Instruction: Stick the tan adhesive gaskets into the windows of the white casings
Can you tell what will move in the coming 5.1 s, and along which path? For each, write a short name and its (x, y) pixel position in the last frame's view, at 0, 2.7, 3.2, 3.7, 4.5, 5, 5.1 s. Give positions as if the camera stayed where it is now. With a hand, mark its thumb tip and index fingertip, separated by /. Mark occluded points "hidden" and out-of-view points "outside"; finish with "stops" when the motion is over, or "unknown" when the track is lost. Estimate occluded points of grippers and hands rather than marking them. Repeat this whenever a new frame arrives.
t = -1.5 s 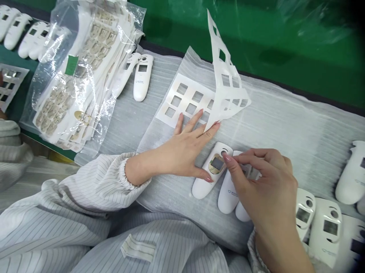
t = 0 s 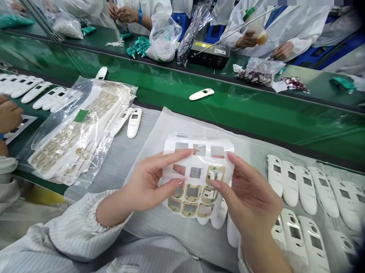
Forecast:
white gasket backing sheet: (197, 176) (168, 115) (198, 149) (210, 152) stops
left hand: (185, 183)/(193, 152) (190, 159)/(189, 120) (211, 206)/(208, 160) (215, 206)/(209, 166) stops

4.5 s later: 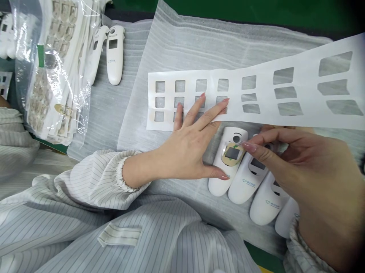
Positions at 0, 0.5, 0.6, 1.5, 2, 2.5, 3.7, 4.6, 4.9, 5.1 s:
white gasket backing sheet: (248, 95) (249, 95) (249, 95) (248, 95) (248, 96) hidden (251, 96) (263, 93) (267, 92) (267, 90)

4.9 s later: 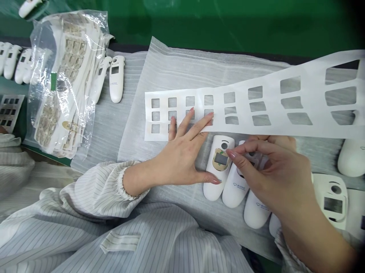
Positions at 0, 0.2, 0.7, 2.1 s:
white gasket backing sheet: (242, 106) (242, 105) (243, 108) (205, 165)
left hand: (223, 184)/(219, 129) (224, 184)/(220, 129) (224, 184)/(219, 127) (193, 173)/(191, 70)
right hand: (229, 151)/(231, 153) (229, 151)/(232, 152) (236, 143)/(237, 139) unknown

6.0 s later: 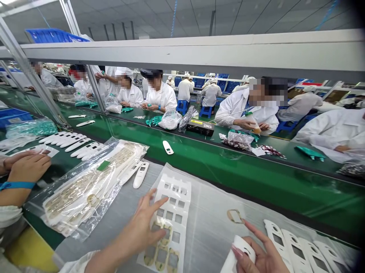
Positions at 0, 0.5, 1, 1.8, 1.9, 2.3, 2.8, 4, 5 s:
white plastic casing: hidden (222, 248) (210, 232) (211, 225) (210, 224) (209, 223) (209, 222) (209, 218) (208, 214)
tan adhesive gasket: hidden (229, 206) (237, 238) (217, 239) (216, 239) (216, 242) (216, 241) (215, 239) (210, 235)
left hand: (161, 228)/(167, 199) outside/(227, 260) (215, 257)/(215, 261) (215, 259)/(218, 253) (215, 259)/(218, 252) (215, 257)/(217, 256) (214, 258)/(216, 257) (212, 251)/(218, 254) (214, 246)/(211, 258)

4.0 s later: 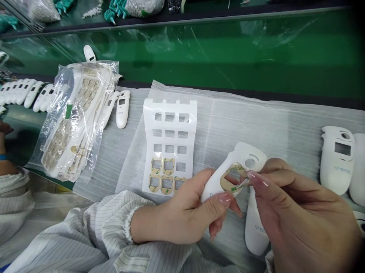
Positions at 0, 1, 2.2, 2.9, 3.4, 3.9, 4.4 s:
white gasket backing sheet: (169, 148) (169, 148) (169, 148) (172, 149) (190, 127) (194, 129) (199, 137)
tan adhesive gasket: (235, 178) (228, 181) (232, 182) (342, 4) hidden hidden hidden
left hand: (229, 196)/(238, 195) (235, 194)/(225, 197) (230, 191)/(228, 202) (156, 154)/(153, 140) (174, 164)/(190, 136) (209, 169)/(199, 160) (208, 173)/(209, 171)
right hand: (248, 178)/(252, 184) (238, 178)/(244, 182) (232, 177)/(238, 174) (215, 148)/(216, 138) unknown

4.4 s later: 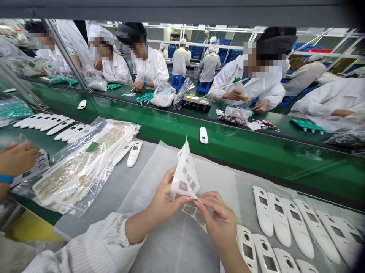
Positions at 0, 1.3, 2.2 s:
white gasket backing sheet: (187, 182) (183, 185) (179, 182)
left hand: (193, 197)/(194, 198) (192, 202)/(192, 203) (187, 197)/(188, 205)
right hand: (197, 203)/(195, 203) (201, 201)/(202, 202) (198, 204)/(198, 205)

